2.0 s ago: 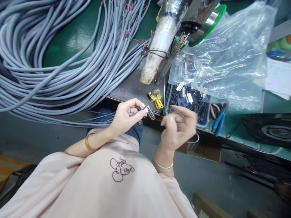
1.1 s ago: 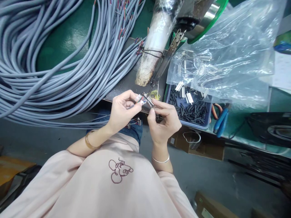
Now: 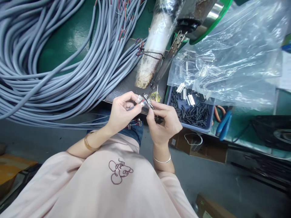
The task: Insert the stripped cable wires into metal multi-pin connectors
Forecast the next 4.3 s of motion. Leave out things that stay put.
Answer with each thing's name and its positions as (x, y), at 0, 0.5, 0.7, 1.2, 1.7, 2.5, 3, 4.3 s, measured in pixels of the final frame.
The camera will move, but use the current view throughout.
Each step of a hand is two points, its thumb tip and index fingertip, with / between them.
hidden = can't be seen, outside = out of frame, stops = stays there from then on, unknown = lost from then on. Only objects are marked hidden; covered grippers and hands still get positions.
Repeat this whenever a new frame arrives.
grey cable with metal multi-pin connector: (147, 101) (147, 100) (147, 102) (144, 112) (147, 113) (148, 115) (145, 109) (146, 101)
thin solder wire: (157, 93) (154, 92) (156, 94) (154, 99) (155, 100) (156, 118) (153, 100) (155, 95)
left hand: (145, 106)/(139, 107) (146, 103)/(140, 105) (144, 107)/(139, 107) (140, 111)/(137, 109) (142, 120)/(141, 115) (146, 117)/(139, 114) (145, 116)/(136, 114) (145, 108)/(138, 105)
right hand: (149, 109)/(149, 114) (147, 107)/(147, 112) (147, 110)/(148, 117) (150, 110)/(154, 117) (164, 115)/(162, 116) (139, 124)/(137, 127) (151, 114)/(151, 117) (150, 108)/(150, 113)

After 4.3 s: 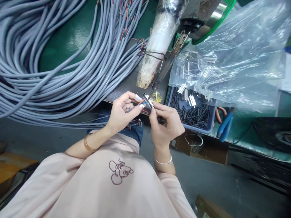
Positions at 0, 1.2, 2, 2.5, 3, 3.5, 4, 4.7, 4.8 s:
grey cable with metal multi-pin connector: (148, 101) (148, 97) (147, 102) (147, 99) (147, 97) (146, 97) (147, 96) (149, 111) (151, 117)
left hand: (146, 108)/(139, 105) (144, 104)/(140, 105) (137, 110)/(139, 106) (148, 106)/(139, 107) (144, 104)/(139, 105) (144, 105)/(139, 106) (145, 105)/(141, 106) (149, 115)/(141, 114) (150, 121)/(142, 118)
right hand: (152, 109)/(151, 113) (150, 106)/(151, 110) (152, 108)/(152, 113) (150, 107)/(150, 111) (150, 105)/(150, 110) (149, 105)/(150, 111) (149, 103)/(150, 107) (156, 120)/(158, 124) (150, 120)/(152, 125)

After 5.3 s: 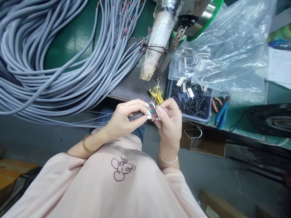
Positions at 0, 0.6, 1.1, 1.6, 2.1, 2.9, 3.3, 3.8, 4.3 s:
grey cable with metal multi-pin connector: (153, 110) (149, 101) (149, 91) (151, 88) (152, 95) (150, 91) (152, 87) (150, 88) (150, 92)
thin solder wire: (157, 91) (169, 96) (158, 86) (156, 87) (157, 90) (160, 85) (157, 85) (156, 85) (158, 87)
left hand: (148, 116)/(149, 119) (147, 108)/(141, 108) (145, 97)/(142, 98) (148, 93)/(145, 95) (149, 103)/(146, 105) (146, 98)/(143, 99) (148, 94)/(145, 95) (147, 95)/(144, 96) (146, 98)/(143, 98)
right hand: (156, 106)/(159, 112) (179, 111)/(185, 102) (152, 100)/(152, 104) (153, 97)/(153, 98) (155, 99)/(153, 99) (153, 101)/(152, 102) (153, 96)/(153, 97) (152, 96)/(153, 100) (151, 100)/(152, 106)

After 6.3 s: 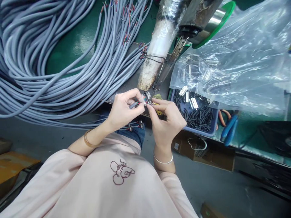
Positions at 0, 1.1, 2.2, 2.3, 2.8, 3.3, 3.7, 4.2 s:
grey cable with metal multi-pin connector: (148, 99) (147, 125) (139, 114) (142, 111) (147, 105) (149, 99) stops
thin solder wire: (153, 98) (189, 111) (163, 105) (171, 103) (160, 95) stops
left hand: (143, 106)/(140, 107) (139, 127)/(141, 131) (133, 120)/(132, 120) (138, 118)/(136, 118) (145, 112)/(138, 111) (145, 106)/(141, 106) stops
right hand: (149, 104)/(149, 109) (177, 121)/(172, 123) (158, 107)/(163, 112) (175, 112)/(176, 111) (150, 113)/(150, 117) (153, 108)/(152, 111) (152, 108)/(152, 111) (150, 110)/(151, 114)

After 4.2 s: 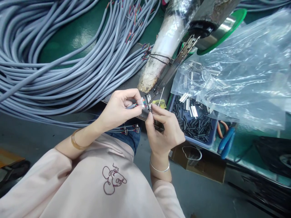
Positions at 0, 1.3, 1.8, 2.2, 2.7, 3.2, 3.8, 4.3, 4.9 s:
grey cable with metal multi-pin connector: (147, 102) (141, 114) (140, 123) (152, 137) (144, 115) (144, 116) (144, 118) (139, 120) (136, 117)
thin solder wire: (161, 96) (159, 125) (190, 101) (182, 106) (172, 113) (163, 119) hidden hidden hidden
small black heat-shrink sleeve: hidden hidden hidden (189, 115) (148, 125) (141, 125) (144, 126) hidden hidden
left hand: (142, 110)/(139, 109) (135, 119)/(135, 121) (131, 131)/(134, 135) (142, 138)/(144, 144) (137, 125)/(135, 120) (138, 127)/(135, 122) (137, 130)/(135, 118) (135, 131)/(130, 129) (136, 128)/(129, 125)
right hand: (149, 114)/(149, 119) (134, 129)/(136, 128) (192, 121)/(182, 128) (183, 111)/(188, 117) (153, 128)/(152, 128) (144, 127)/(140, 129) (147, 127)/(148, 127) (151, 130)/(146, 129) (161, 139)/(159, 131)

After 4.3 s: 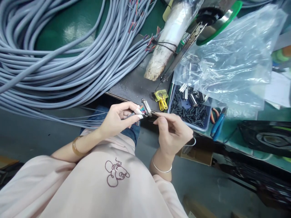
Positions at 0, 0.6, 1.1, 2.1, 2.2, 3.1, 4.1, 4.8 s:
grey cable with metal multi-pin connector: (146, 108) (144, 104) (146, 104) (147, 103) (146, 103) (148, 103) (150, 94) (155, 88)
thin solder wire: hidden hidden (161, 101) (158, 98) (158, 99) (164, 92) (164, 88) (162, 85)
left hand: (143, 118)/(138, 117) (145, 114)/(137, 113) (149, 110)/(139, 109) (149, 109)/(141, 109) (148, 110)/(141, 110) (146, 112)/(147, 113) (148, 101)/(142, 99) (154, 96)/(147, 93)
right hand: (158, 116)/(152, 116) (169, 122)/(168, 114) (150, 114)/(150, 118) (150, 114)/(150, 116) (151, 114)/(151, 116) (151, 109)/(152, 111) (154, 105)/(154, 109) (157, 96)/(156, 97)

